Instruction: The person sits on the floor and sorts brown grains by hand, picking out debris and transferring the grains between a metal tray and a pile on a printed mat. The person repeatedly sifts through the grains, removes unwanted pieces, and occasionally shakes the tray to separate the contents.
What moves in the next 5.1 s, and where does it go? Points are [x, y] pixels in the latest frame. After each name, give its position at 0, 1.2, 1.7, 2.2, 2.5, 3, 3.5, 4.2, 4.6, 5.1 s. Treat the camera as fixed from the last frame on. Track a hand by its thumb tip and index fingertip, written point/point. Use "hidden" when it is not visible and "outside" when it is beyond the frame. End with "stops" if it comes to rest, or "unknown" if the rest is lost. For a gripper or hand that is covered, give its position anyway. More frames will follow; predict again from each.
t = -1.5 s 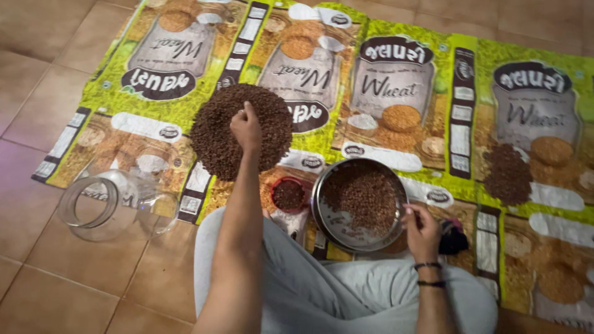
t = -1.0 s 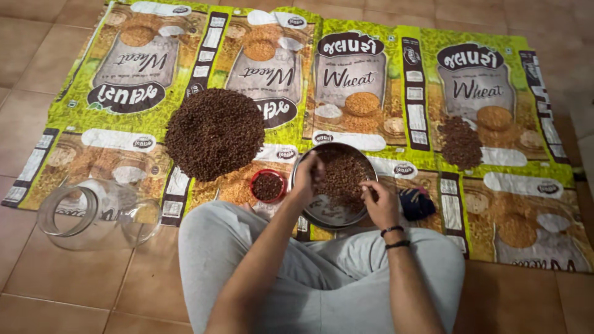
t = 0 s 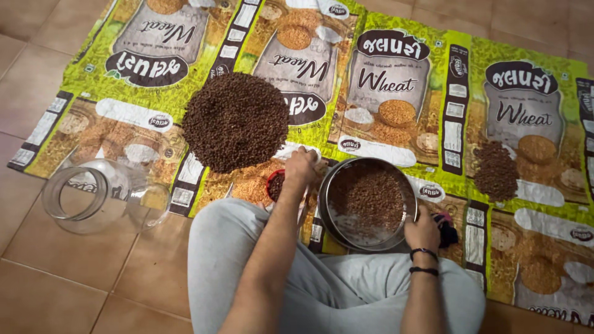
round metal sieve with brown grains: [368, 204] [357, 199] [362, 198] [389, 208] [361, 200] [352, 201] [356, 202] [377, 205] [371, 205] [362, 201]
left hand: [318, 175]/[314, 161] [331, 180]/[322, 157] [323, 204]/[321, 180] [350, 211]/[344, 182] [316, 180]/[315, 166] [299, 173]/[318, 173] [303, 174]/[318, 172] [330, 191]/[332, 190] [337, 191]/[323, 181] [326, 190]/[316, 174]
right hand: [408, 215]/[416, 208] [392, 216]/[402, 207] [403, 213]/[413, 197] [432, 212]/[427, 204] [407, 219]/[410, 205] [401, 218]/[404, 205] [404, 221]/[407, 208] [431, 206]/[414, 199] [418, 211]/[412, 198] [393, 218]/[394, 205]

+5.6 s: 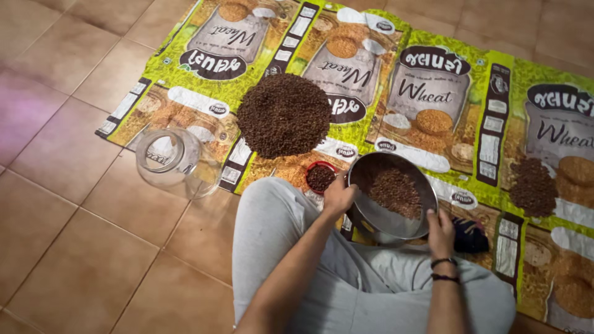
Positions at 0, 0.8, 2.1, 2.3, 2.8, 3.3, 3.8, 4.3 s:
round metal sieve with brown grains: [393, 196] [349, 74] [373, 122] [394, 170] [407, 213] [420, 211] [431, 212] [431, 209]
left hand: [354, 185]/[345, 170] [316, 96]/[301, 89] [339, 131]/[325, 117] [355, 175]/[348, 159] [364, 219]/[358, 198] [379, 205]/[371, 188] [376, 190]/[377, 187] [372, 187]/[377, 184]
right hand: [432, 213]/[433, 207] [318, 136]/[322, 129] [477, 158]/[464, 174] [471, 157]/[460, 180] [439, 181]/[426, 192] [484, 219]/[476, 210] [489, 224]/[481, 215] [483, 222]/[475, 213]

